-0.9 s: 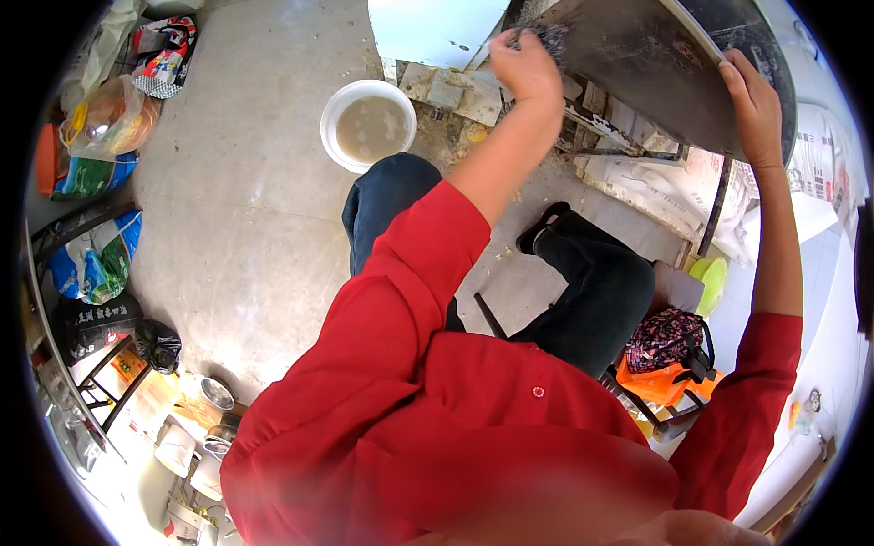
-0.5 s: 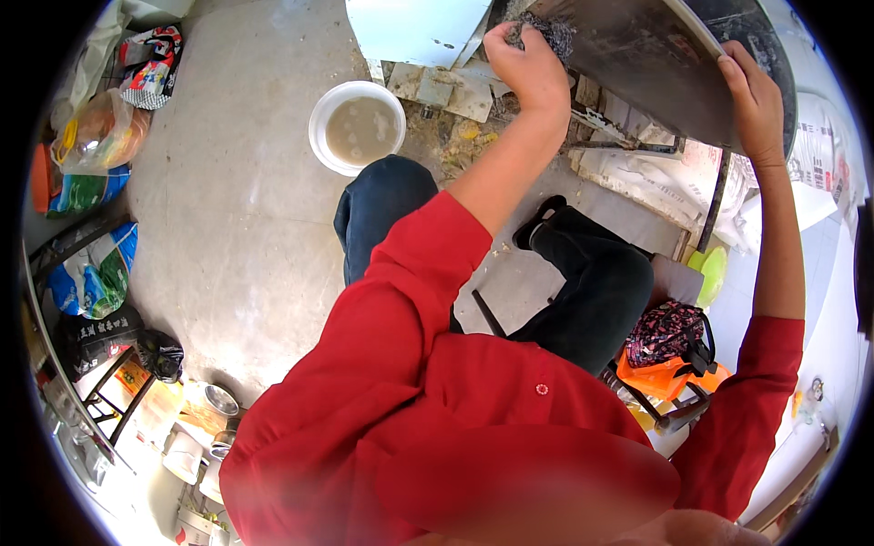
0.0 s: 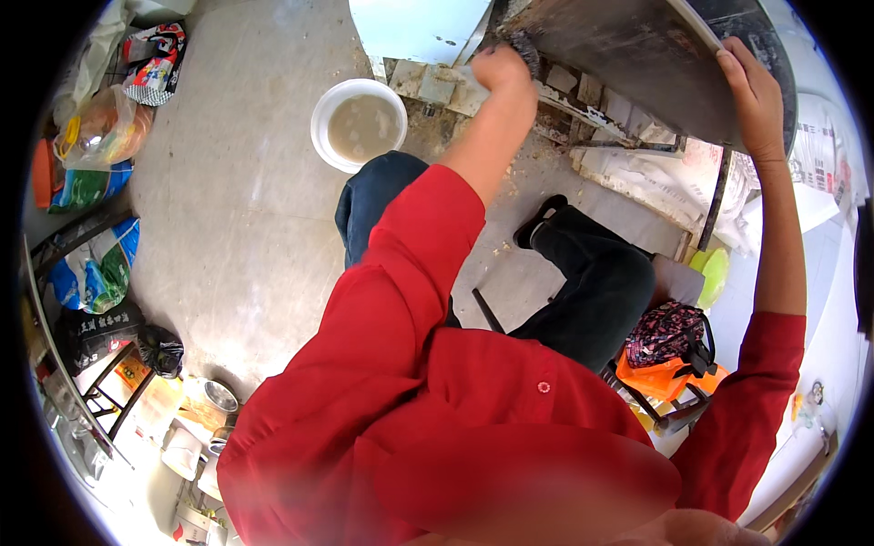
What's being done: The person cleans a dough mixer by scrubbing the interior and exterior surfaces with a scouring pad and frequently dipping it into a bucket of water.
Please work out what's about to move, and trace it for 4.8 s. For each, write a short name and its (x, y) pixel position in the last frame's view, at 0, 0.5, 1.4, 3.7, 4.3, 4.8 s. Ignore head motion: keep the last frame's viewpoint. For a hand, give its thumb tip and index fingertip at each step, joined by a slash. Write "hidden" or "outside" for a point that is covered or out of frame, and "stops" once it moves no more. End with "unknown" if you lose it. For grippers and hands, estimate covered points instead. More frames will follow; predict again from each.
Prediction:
steel wool scouring pad: (522, 53) (535, 33) (329, 88) (276, 107) (263, 98) (290, 124)
left hand: (501, 38)/(494, 36) (507, 26)/(498, 24) (320, 79)/(315, 82) (281, 85)/(256, 89) (262, 71)/(232, 70) (278, 92)/(264, 95)
right hand: (728, 56)/(724, 54) (727, 54)/(724, 52) (745, 69)/(748, 45) (735, 80)/(778, 78) (435, 172)/(441, 136) (320, 129)/(327, 124)

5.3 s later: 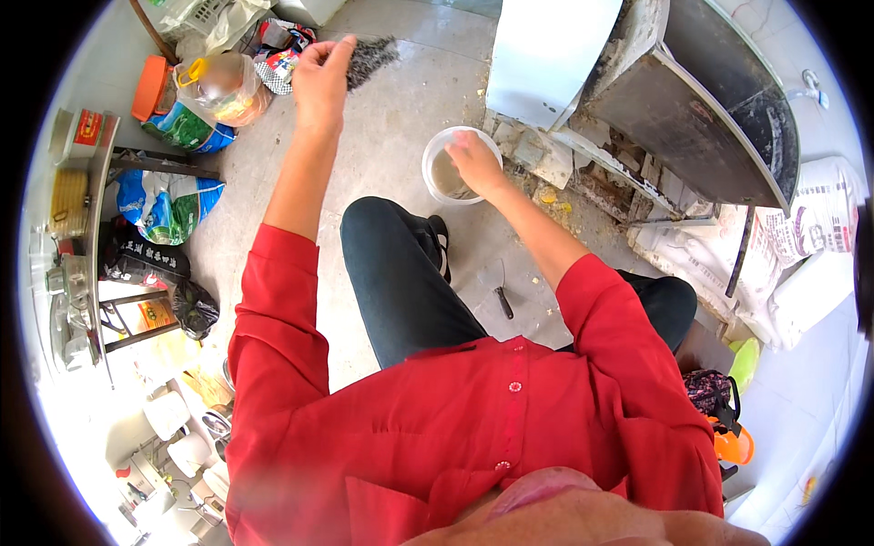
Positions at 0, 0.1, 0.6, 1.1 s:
steel wool scouring pad: (369, 59) (388, 90) (532, 241) (525, 249)
left hand: (349, 38)/(344, 49) (370, 69)/(366, 80) (533, 231)/(535, 227) (530, 258)/(515, 227)
right hand: (449, 146)/(455, 139) (453, 131)/(448, 130) (551, 214)/(548, 208) (558, 246)/(562, 228)

